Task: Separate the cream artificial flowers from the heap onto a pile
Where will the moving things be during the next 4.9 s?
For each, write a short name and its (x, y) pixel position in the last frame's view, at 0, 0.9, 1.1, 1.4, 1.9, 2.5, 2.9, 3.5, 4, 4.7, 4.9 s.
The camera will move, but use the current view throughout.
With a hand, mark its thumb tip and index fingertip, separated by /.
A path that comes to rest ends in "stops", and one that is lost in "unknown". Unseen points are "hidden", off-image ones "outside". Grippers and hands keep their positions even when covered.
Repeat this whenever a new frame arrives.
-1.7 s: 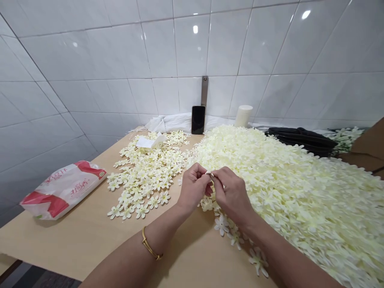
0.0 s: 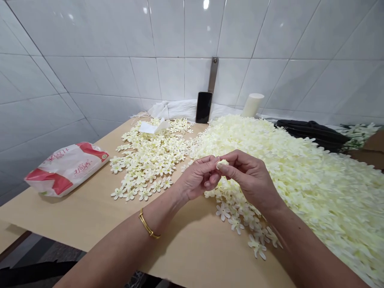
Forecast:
cream artificial flower: (222, 164) (222, 163) (221, 164) (222, 164) (225, 159) (219, 161) (221, 164) (220, 163) (219, 161) (203, 179) (195, 190)
left hand: (224, 160)/(216, 171) (220, 166)/(215, 162) (220, 164)/(215, 160) (223, 160)/(217, 165) (224, 162)/(222, 161) (226, 165)/(220, 172) (224, 164)/(218, 165) (222, 161)/(213, 168) (221, 166)/(216, 166) (202, 181)/(198, 184) (194, 195)/(191, 199)
right hand: (220, 166)/(218, 166) (222, 168)/(217, 157) (223, 166)/(218, 159) (221, 169)/(216, 156) (222, 169)/(216, 159) (223, 158)/(216, 166) (223, 157)/(227, 168) (225, 156)/(229, 168) (223, 159)/(223, 161) (210, 177)/(211, 182) (197, 190)/(191, 185)

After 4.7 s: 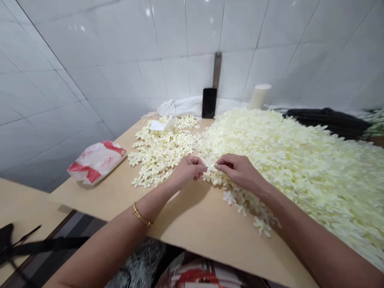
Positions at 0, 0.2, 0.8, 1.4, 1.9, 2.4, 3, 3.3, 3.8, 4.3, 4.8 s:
cream artificial flower: (211, 168) (203, 178) (189, 178) (192, 180) (205, 179) (208, 178) (211, 177) (211, 180) hidden hidden hidden
small clump of cream artificial flowers: hidden hidden hidden (219, 204) (219, 204) (219, 204) (219, 204) (219, 204) (219, 204) (219, 204) (222, 185)
left hand: (209, 170)/(205, 172) (202, 183)/(200, 186) (187, 180)/(186, 183) (192, 183)/(191, 188) (204, 182)/(201, 189) (210, 174)/(204, 178) (209, 171)/(205, 174) (214, 173)/(211, 179) (204, 161)/(204, 166) (209, 171)/(209, 174) (194, 172)/(199, 172)
right hand: (216, 166)/(218, 171) (205, 178)/(200, 175) (200, 173)/(198, 178) (206, 175)/(204, 180) (204, 181)/(209, 184) (209, 174)/(213, 183) (220, 166)/(219, 175) (212, 173)/(215, 184) (301, 150)/(298, 147) (318, 170)/(296, 171) (220, 208)/(217, 210)

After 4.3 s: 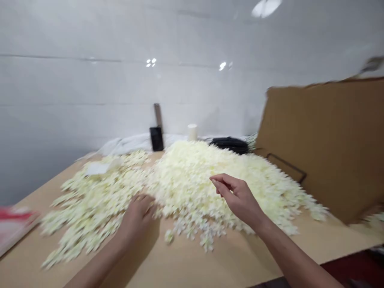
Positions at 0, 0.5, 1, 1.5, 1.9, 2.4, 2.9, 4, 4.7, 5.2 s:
small clump of cream artificial flowers: (169, 236) (168, 213) (168, 192) (174, 178) (173, 178) (172, 180) (173, 183) (174, 182) (168, 185) (172, 186)
left hand: (156, 204)/(158, 207) (141, 210)/(147, 208) (146, 203)/(150, 202) (172, 175)/(171, 177) (176, 179)/(174, 185) (172, 179)/(169, 189) (171, 176)/(169, 186) (176, 181)/(172, 185) (174, 184)/(169, 181) (174, 188)/(171, 179)
right hand: (214, 179)/(208, 183) (169, 240)/(167, 243) (163, 194)/(164, 194) (173, 178)/(174, 177) (174, 174)/(181, 184) (169, 179)/(172, 187) (171, 178)/(177, 188) (172, 172)/(179, 185) (181, 169)/(184, 182) (188, 167)/(186, 172)

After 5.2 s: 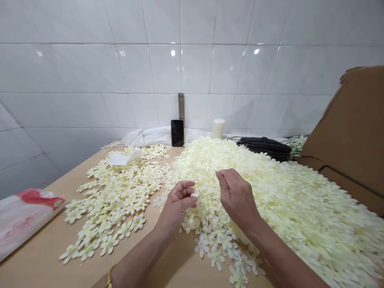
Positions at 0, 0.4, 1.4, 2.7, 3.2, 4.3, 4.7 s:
left hand: (198, 199)/(194, 185) (201, 197)/(194, 188) (202, 193)/(199, 196) (198, 190)/(192, 191) (200, 191)/(193, 197) (199, 195)/(197, 194) (196, 194)/(191, 190)
right hand: (219, 175)/(214, 180) (194, 190)/(199, 195) (200, 182)/(205, 194) (213, 171)/(225, 190) (210, 173)/(219, 191) (209, 178)/(223, 191) (196, 191)/(192, 193)

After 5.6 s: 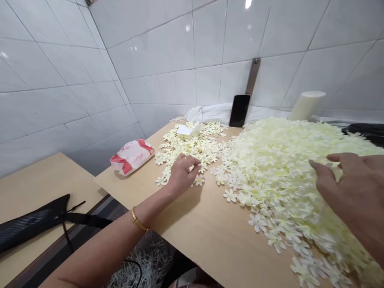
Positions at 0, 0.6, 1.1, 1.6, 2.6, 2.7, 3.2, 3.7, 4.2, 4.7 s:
cream artificial flower stack: hidden hidden hidden hidden (281, 168) (276, 170) (284, 168) (281, 166) (275, 175) (287, 176)
left hand: (202, 164)/(204, 167) (204, 169)/(205, 176) (201, 168)/(201, 177) (202, 178)/(203, 184) (284, 158)/(269, 174) (283, 160)/(267, 177) (294, 168)/(278, 180) (289, 171)/(273, 180) (280, 171)/(271, 175) (299, 178)/(283, 183)
right hand: (320, 161)/(321, 164) (245, 187)/(237, 178) (228, 181)/(222, 183) (213, 188)/(210, 186) (287, 159)/(282, 170) (280, 163)/(279, 173) (288, 160)/(285, 180) (288, 158)/(287, 178) (306, 164)/(297, 168) (286, 165)/(296, 181)

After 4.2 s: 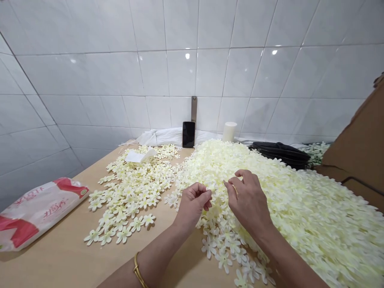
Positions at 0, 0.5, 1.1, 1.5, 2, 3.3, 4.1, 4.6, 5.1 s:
cream artificial flower stack: (212, 196) (219, 194) (213, 196) (215, 195) (215, 193) (215, 194) (209, 197) (216, 193) (213, 192)
left hand: (215, 191)/(209, 197) (225, 196)/(218, 202) (218, 194)/(213, 200) (214, 193)/(214, 199) (223, 195)/(219, 203) (215, 189)/(213, 190) (211, 193)/(208, 186) (217, 194)/(213, 191) (217, 193)/(214, 198)
right hand: (229, 181)/(226, 185) (218, 184)/(226, 197) (239, 175)/(236, 171) (226, 178)/(221, 185) (217, 183)/(222, 199) (220, 191)/(223, 203) (220, 188)/(216, 186) (216, 187)/(219, 197) (213, 190)/(213, 190)

